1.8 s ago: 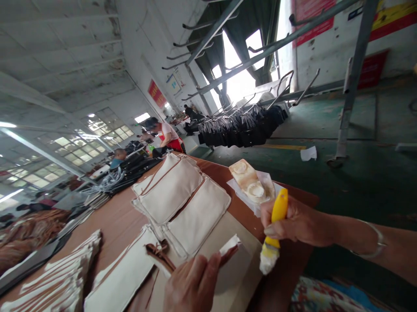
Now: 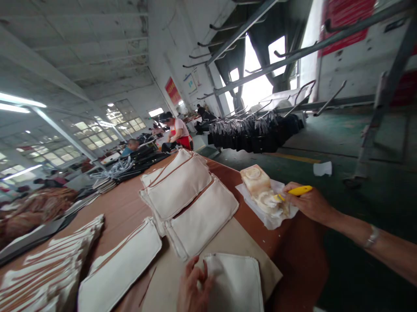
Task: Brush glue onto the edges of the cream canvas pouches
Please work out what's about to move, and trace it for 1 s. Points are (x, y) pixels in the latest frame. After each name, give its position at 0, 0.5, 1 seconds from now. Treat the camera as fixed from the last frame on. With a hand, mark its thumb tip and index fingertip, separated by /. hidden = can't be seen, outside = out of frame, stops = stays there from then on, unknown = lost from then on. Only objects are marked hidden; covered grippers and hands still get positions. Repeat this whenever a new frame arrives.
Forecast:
yellow-handled glue brush: (291, 193) (277, 195) (290, 208)
cream canvas pouch with brown trim: (235, 284) (237, 280) (238, 276)
right hand: (283, 194)/(283, 197) (275, 196)/(275, 198) (285, 210)/(282, 212)

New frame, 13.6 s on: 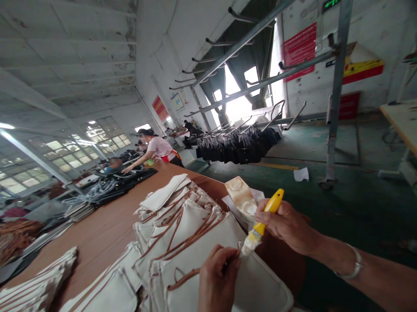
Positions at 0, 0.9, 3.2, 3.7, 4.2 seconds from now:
yellow-handled glue brush: (263, 221) (267, 225) (254, 197) (264, 214) hidden
cream canvas pouch with brown trim: (228, 281) (219, 301) hidden (199, 303) (194, 305)
left hand: (240, 258)/(241, 260) (241, 287)/(248, 282) unknown
right hand: (255, 213)/(261, 220) (264, 229)/(267, 234) (247, 200)/(252, 203) (261, 216)/(258, 217) unknown

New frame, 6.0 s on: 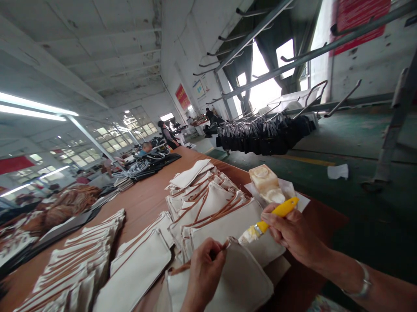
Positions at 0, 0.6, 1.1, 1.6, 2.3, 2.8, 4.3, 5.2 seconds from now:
yellow-handled glue brush: (268, 221) (267, 226) (281, 213) (286, 232) (293, 250) (287, 245) hidden (310, 195)
cream canvas pouch with brown trim: (222, 280) (225, 281) (226, 285) outside (206, 311) (206, 310) (157, 250) (157, 250)
cream canvas pouch with brown trim: (228, 225) (228, 225) (228, 225) (228, 225) (228, 225) (228, 225) (228, 225) (263, 220)
left hand: (225, 249)/(219, 260) (229, 251)/(225, 260) (235, 261)/(232, 275) (250, 302)/(255, 299) (253, 302)/(257, 299) (252, 299)/(257, 298) (171, 219)/(167, 214) (255, 218)/(253, 220)
right hand: (263, 215)/(266, 221) (257, 225)/(258, 231) (272, 211)/(272, 218) (274, 224)/(282, 236) (279, 251)/(290, 261) (274, 236)/(284, 248) unknown

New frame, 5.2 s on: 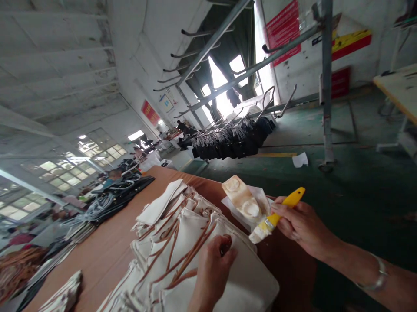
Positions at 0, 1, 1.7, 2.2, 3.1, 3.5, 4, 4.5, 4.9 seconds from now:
yellow-handled glue brush: (277, 215) (269, 228) (285, 240) (270, 241) (258, 259) (273, 243) (278, 268) (288, 288) (288, 287)
cream canvas pouch with brown trim: (231, 273) (222, 300) outside outside outside outside outside outside outside
left hand: (233, 251)/(231, 255) (232, 279)/(234, 284) (231, 294)/(229, 295) (231, 283)/(234, 302) (244, 298)/outside (247, 308)/(240, 308) outside outside outside
right hand: (273, 206)/(275, 212) (257, 227)/(261, 238) (273, 234)/(277, 243) (261, 236)/(266, 244) (247, 253)/(256, 261) (264, 236)/(269, 245) (264, 261)/(274, 272) (270, 293)/(286, 305) (274, 283)/(288, 295)

